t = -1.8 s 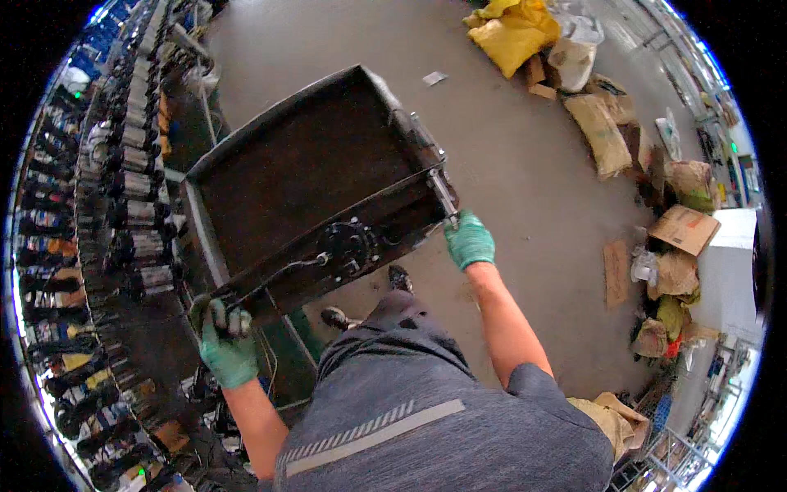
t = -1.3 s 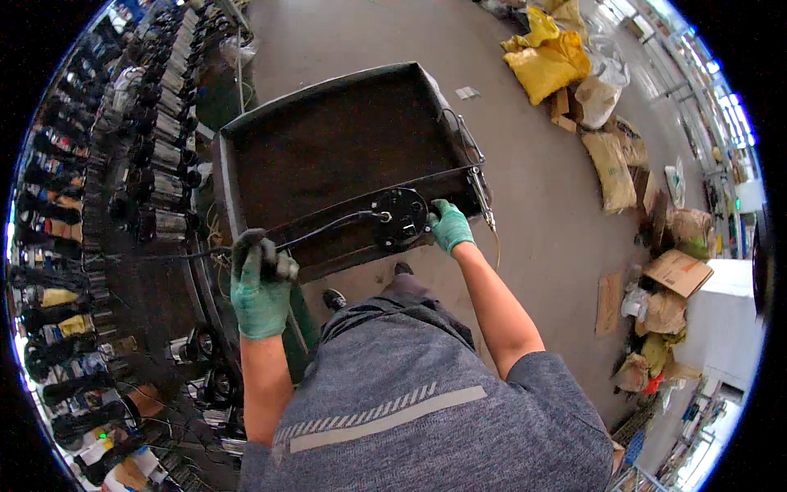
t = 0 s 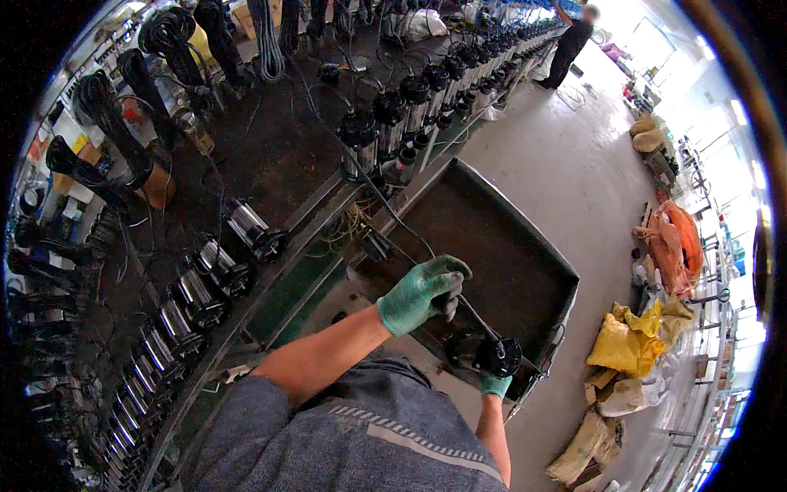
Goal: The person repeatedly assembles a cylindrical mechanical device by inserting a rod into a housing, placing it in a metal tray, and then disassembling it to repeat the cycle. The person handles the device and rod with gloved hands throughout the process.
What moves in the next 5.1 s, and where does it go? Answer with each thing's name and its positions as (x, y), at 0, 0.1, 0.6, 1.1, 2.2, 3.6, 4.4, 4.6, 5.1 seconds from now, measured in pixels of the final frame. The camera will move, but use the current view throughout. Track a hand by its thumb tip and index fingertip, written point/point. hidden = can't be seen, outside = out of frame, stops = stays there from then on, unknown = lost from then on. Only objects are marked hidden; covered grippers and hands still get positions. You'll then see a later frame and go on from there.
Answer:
steel and black cylindrical pump with cable: (483, 353) (483, 352) (396, 274) (297, 195) (368, 165) (397, 129) stops
steel and black cylindrical pump with cable: (253, 228) (253, 228) (253, 228) (253, 228) (253, 228) (427, 319) (417, 305) stops
left hand: (457, 276)/(465, 272) (445, 271)/(452, 267) (285, 163)/(291, 162) (244, 120)/(242, 119) (374, 113)/(377, 140) (387, 282)/(379, 277) (399, 302)/(388, 276) stops
right hand: (483, 356)/(490, 342) (488, 357)/(492, 343) (442, 309)/(439, 296) (321, 204)/(328, 203) (441, 361)/(439, 356) (477, 360)/(487, 356) (504, 396)/(509, 405) (508, 391)/(508, 400) (472, 362)/(475, 358)

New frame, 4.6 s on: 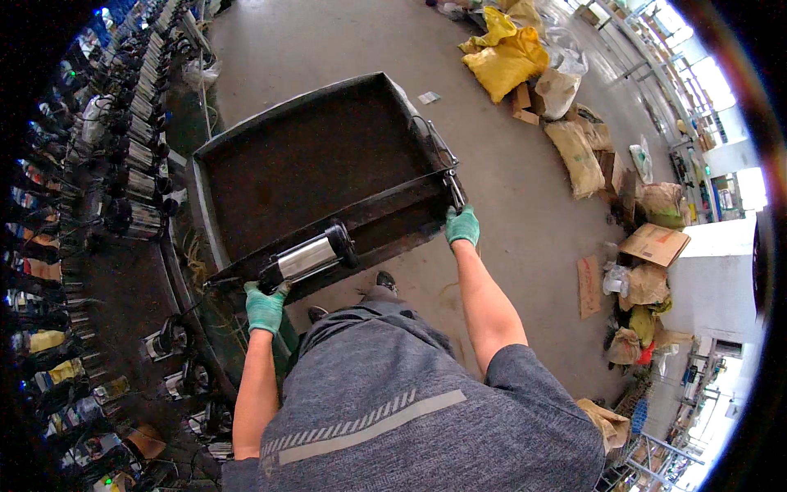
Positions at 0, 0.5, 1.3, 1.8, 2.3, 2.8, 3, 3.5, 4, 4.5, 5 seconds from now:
right hand: (450, 208)/(462, 212) (385, 238)/(384, 232) (375, 240)/(375, 237) (375, 221)/(365, 222) (374, 227)/(383, 240) (373, 223)/(382, 241) (375, 226)/(373, 232) (373, 226)/(370, 233) (375, 239)/(374, 227) (371, 224)/(371, 234) (372, 235)/(370, 237)

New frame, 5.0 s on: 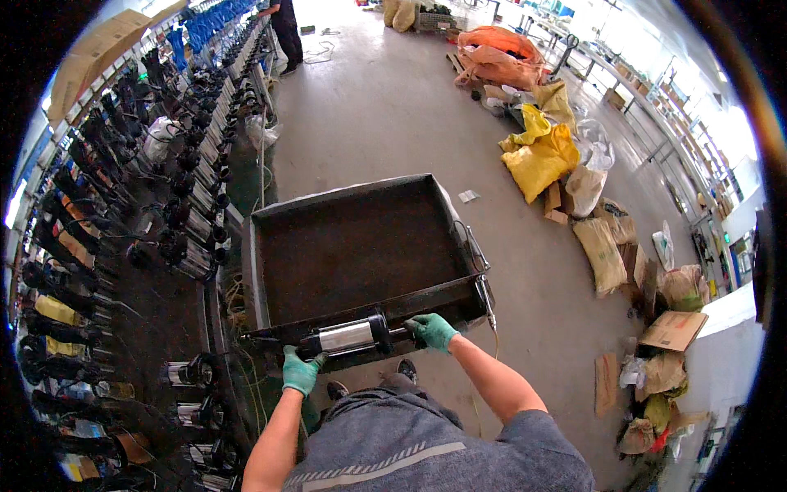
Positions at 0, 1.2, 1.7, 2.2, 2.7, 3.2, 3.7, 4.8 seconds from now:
metal air tool with hose: (486, 299) (478, 260) (441, 346) (437, 348) (441, 348) (485, 283) hidden (462, 305)
left hand: (324, 356)/(302, 346) (319, 354)/(300, 343) (321, 356)/(297, 347) (322, 358)/(297, 349) (322, 357)/(296, 347) (324, 356)/(301, 347) (304, 345)/(287, 340) (264, 338)/(260, 339)
right hand: (406, 326)/(404, 327) (470, 273)/(482, 268) (427, 312)/(422, 318) (424, 312)/(421, 320) (429, 314)/(427, 314) (489, 283)/(491, 280) (413, 276)/(418, 267) (372, 293)/(381, 293)

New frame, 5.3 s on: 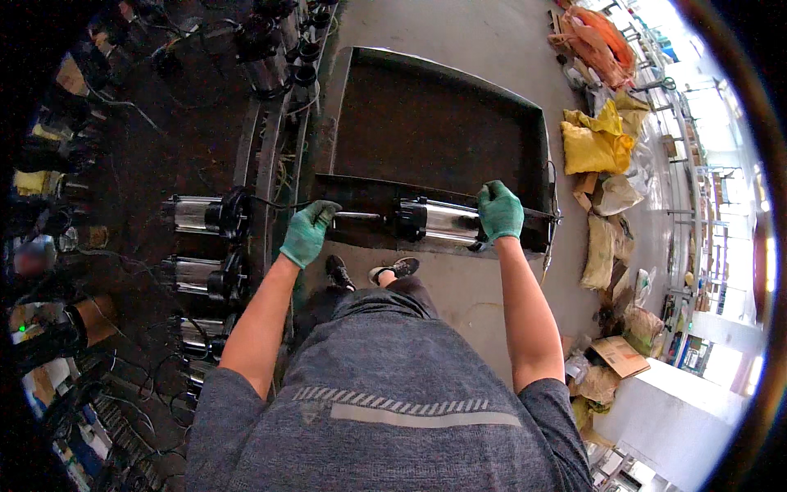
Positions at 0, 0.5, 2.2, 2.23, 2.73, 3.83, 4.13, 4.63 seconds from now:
metal rod with crossbar: (355, 216) (368, 210) stops
left hand: (334, 209)/(338, 207) (348, 200)/(354, 204) (352, 220)/(354, 200) (351, 221)/(353, 202) (359, 206)/(365, 203) (354, 214)/(347, 199) (356, 210)/(356, 211) (349, 221)/(344, 208)

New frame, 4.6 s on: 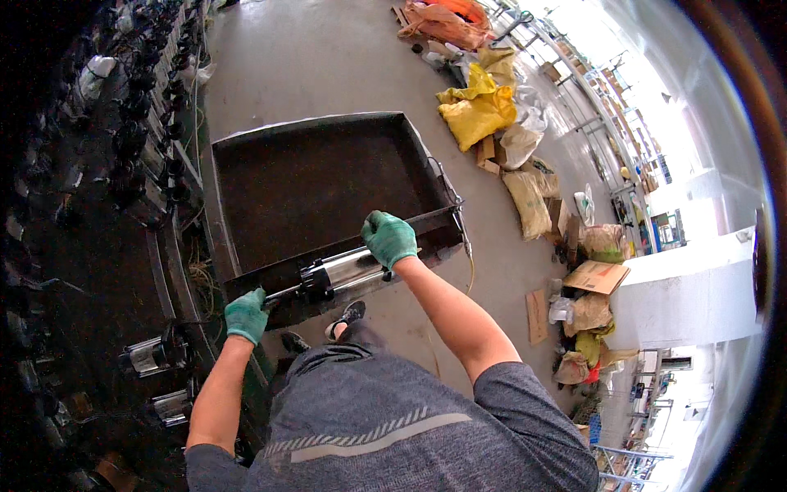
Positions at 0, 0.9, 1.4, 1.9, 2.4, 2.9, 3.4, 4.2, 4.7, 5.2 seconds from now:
metal air tool with hose: (461, 229) (461, 229) (461, 229) (461, 229) (459, 222) (405, 232) (270, 344) (257, 329) (258, 331) (316, 277)
left hand: (272, 305)/(262, 297) (273, 306)/(272, 301) (265, 299)/(262, 286) (268, 300)/(265, 292) (228, 337)/(219, 330) (319, 292)/(303, 273) (230, 307)/(244, 312) (244, 291)/(252, 302) (248, 291)/(255, 301) (293, 247)/(296, 240)
right hand: (368, 223)/(373, 224) (366, 223)/(372, 224) (365, 224)/(371, 225) (361, 225)/(368, 227) (456, 230)/(464, 228) (400, 267)/(397, 259) (365, 276)/(355, 262) (369, 237)/(370, 236) (370, 235)/(374, 236) (361, 279)/(355, 260)

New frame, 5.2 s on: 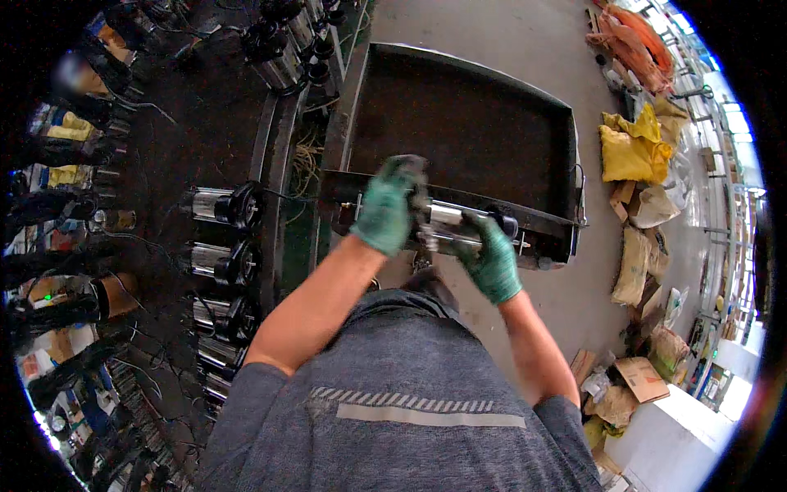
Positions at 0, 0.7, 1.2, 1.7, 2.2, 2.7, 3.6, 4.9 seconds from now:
steel and black cylindrical pump with cable: (450, 218) (450, 218) (450, 218) (488, 217) (500, 160) (463, 153) (454, 156) (451, 156)
metal air tool with hose: (421, 212) (567, 249) (574, 248) stops
left hand: (414, 171)/(420, 165) (343, 206)/(346, 199) (299, 199)/(293, 190) (307, 187)/(309, 183) (389, 170)/(379, 170) (378, 157)/(369, 163) (370, 157)/(360, 160) (364, 158)/(354, 161)
right hand: (462, 239)/(467, 218) (562, 268)/(564, 271) (510, 234)/(514, 216) (539, 217)/(534, 210) (526, 157)/(529, 149) (493, 153)/(495, 139) (545, 191)/(546, 198) (539, 194)/(542, 202)

